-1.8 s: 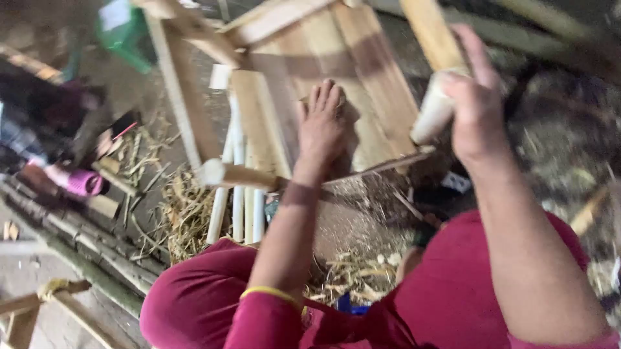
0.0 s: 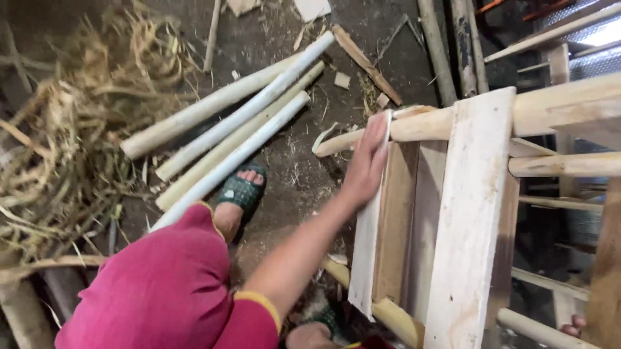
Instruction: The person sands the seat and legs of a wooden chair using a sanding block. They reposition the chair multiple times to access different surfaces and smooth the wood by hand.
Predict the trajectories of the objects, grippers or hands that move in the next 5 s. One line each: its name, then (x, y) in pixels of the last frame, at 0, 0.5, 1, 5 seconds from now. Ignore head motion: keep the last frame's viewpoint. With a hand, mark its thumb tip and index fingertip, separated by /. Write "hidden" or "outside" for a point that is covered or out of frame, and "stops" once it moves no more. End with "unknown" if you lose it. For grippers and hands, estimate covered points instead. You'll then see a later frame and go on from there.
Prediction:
wooden armchair: hidden hidden (474, 208) (456, 206)
reddish-brown sandpaper: hidden hidden (397, 153) (311, 250)
left hand: (385, 147)/(387, 120) (387, 106)/(391, 82) (410, 192)/(420, 174) (318, 256)/(319, 249)

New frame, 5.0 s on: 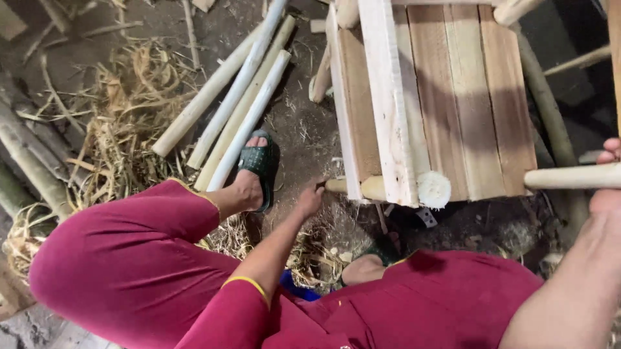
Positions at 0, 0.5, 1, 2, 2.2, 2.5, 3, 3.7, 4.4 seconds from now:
wooden armchair: (451, 87) (453, 89) (456, 92) (596, 147) (590, 126) (538, 93) (484, 52) (530, 76) outside
reddish-brown sandpaper: (320, 185) (313, 191) (345, 201) (350, 171) (382, 143) (337, 84) (324, 50) (386, 102) (510, 281)
left hand: (327, 187)/(329, 182) (315, 197)/(319, 190) (339, 192)/(341, 190) (357, 172)/(362, 153) (384, 174)/(376, 159) (339, 96)/(326, 85) (331, 54)/(330, 34) (398, 126)/(406, 96) (481, 304)/(532, 302)

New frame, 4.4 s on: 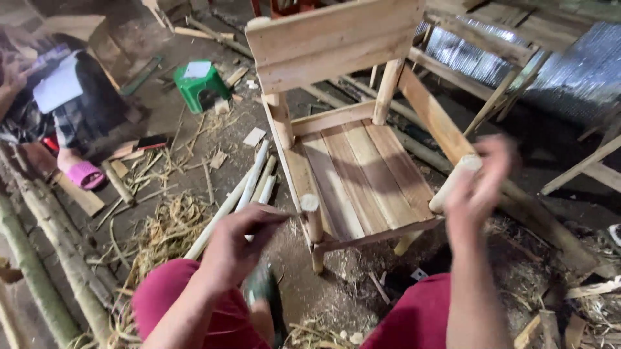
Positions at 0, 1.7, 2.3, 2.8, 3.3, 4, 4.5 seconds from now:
wooden armchair: (354, 150) (303, 130) (265, 135) (269, 137) (278, 139) (297, 140) (308, 138)
reddish-brown sandpaper: (277, 215) (290, 174) (304, 171) (316, 169) (305, 195) (373, 183) (385, 207)
left hand: (279, 237)/(289, 223) (253, 151)/(242, 137) (225, 144)/(231, 136) (225, 149)/(225, 139) (232, 152)/(226, 137) (238, 138)/(237, 128) (243, 137)/(240, 128)
right hand: (461, 182)/(472, 149) (283, 182)/(282, 183) (304, 208)/(299, 195) (326, 171)/(318, 168) (312, 203)/(306, 194) (380, 198)/(377, 190) (396, 225)/(389, 209)

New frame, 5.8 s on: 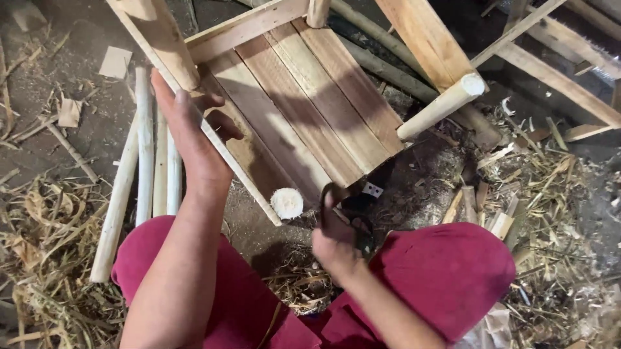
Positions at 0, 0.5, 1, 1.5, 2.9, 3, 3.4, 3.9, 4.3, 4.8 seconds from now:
wooden armchair: (296, 92) (305, 90) (303, 87) (308, 98) (307, 92) (309, 90) (310, 86) (312, 98) (310, 99) (305, 105)
reddish-brown sandpaper: (330, 206) (315, 200) (296, 183) (307, 206) (310, 204) (314, 205) (310, 183) (322, 226) (304, 212) (295, 251)
left hand: (180, 95)/(153, 71) (199, 95)/(169, 64) (180, 88)/(180, 74) (188, 105)/(187, 81) (181, 103)/(158, 82) (182, 102)/(159, 81) (181, 101)/(211, 82) (194, 114)/(170, 83) (185, 113)/(165, 83) (167, 101)/(187, 91)
right hand: (320, 222)/(320, 218) (308, 231)/(301, 224) (310, 214)/(304, 209) (295, 230)/(290, 203) (305, 230)/(283, 183) (306, 241)/(278, 185) (316, 221)/(291, 151) (309, 246)/(302, 195) (291, 214)/(307, 180) (286, 242)/(290, 208)

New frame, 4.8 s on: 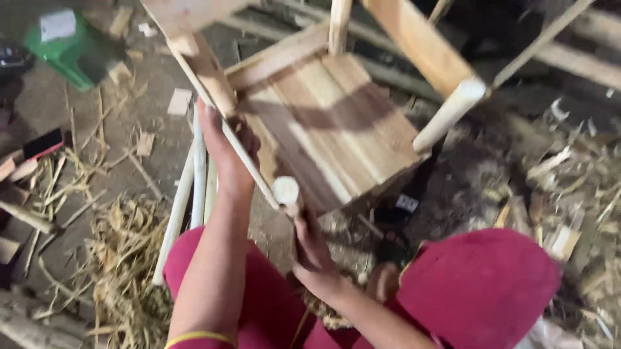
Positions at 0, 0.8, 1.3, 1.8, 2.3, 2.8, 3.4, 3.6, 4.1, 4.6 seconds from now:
wooden armchair: (320, 111) (308, 116) (306, 114) (296, 109) (300, 108) (303, 93) (303, 93) (303, 93) (304, 97) (299, 103)
reddish-brown sandpaper: (303, 238) (252, 184) (265, 209) (269, 201) (288, 178) (327, 164) (307, 185) (405, 173) (420, 176) (407, 181)
left hand: (201, 103)/(218, 97) (188, 91)/(216, 96) (189, 99)/(193, 80) (169, 93)/(186, 68) (183, 102)/(193, 90) (165, 107)/(152, 89) (305, 191)/(294, 163) (391, 152)/(394, 142) (414, 182)/(413, 151) (401, 209)/(418, 187)
right hand: (297, 231)/(298, 196) (264, 195)/(239, 173) (270, 220)/(261, 200) (274, 227)/(263, 193) (280, 197)/(279, 189) (334, 188)/(324, 182) (449, 160)/(461, 128) (481, 73)/(460, 58) (447, 98)/(430, 70) (445, 97)/(431, 75)

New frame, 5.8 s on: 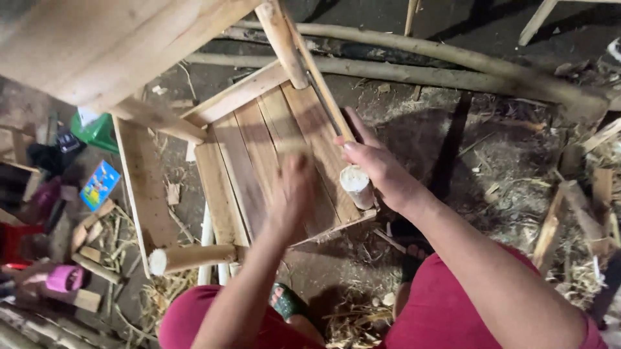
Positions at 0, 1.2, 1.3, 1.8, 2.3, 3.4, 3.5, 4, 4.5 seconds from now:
wooden armchair: (267, 136) (273, 139) (270, 138) (260, 145) (260, 147) (264, 150) (267, 147) (255, 139) (254, 143)
reddish-brown sandpaper: (294, 155) (273, 111) (267, 103) (310, 184) (251, 142) hidden hidden (243, 188) (286, 127)
left hand: (306, 178)/(309, 163) (281, 129)/(281, 115) (279, 117)/(274, 102) (320, 196)/(329, 175) (270, 159)/(267, 142) (338, 291)/(352, 281) (310, 257)/(318, 238) (264, 204)/(260, 186) (304, 147)/(300, 118)
right hand: (346, 149)/(343, 107) (348, 152)/(344, 112) (351, 151)/(344, 116) (344, 151)/(343, 114) (361, 156)/(351, 152) (360, 162)/(356, 137) (364, 164)/(359, 141) (359, 163)/(349, 132) (353, 166)/(337, 129)

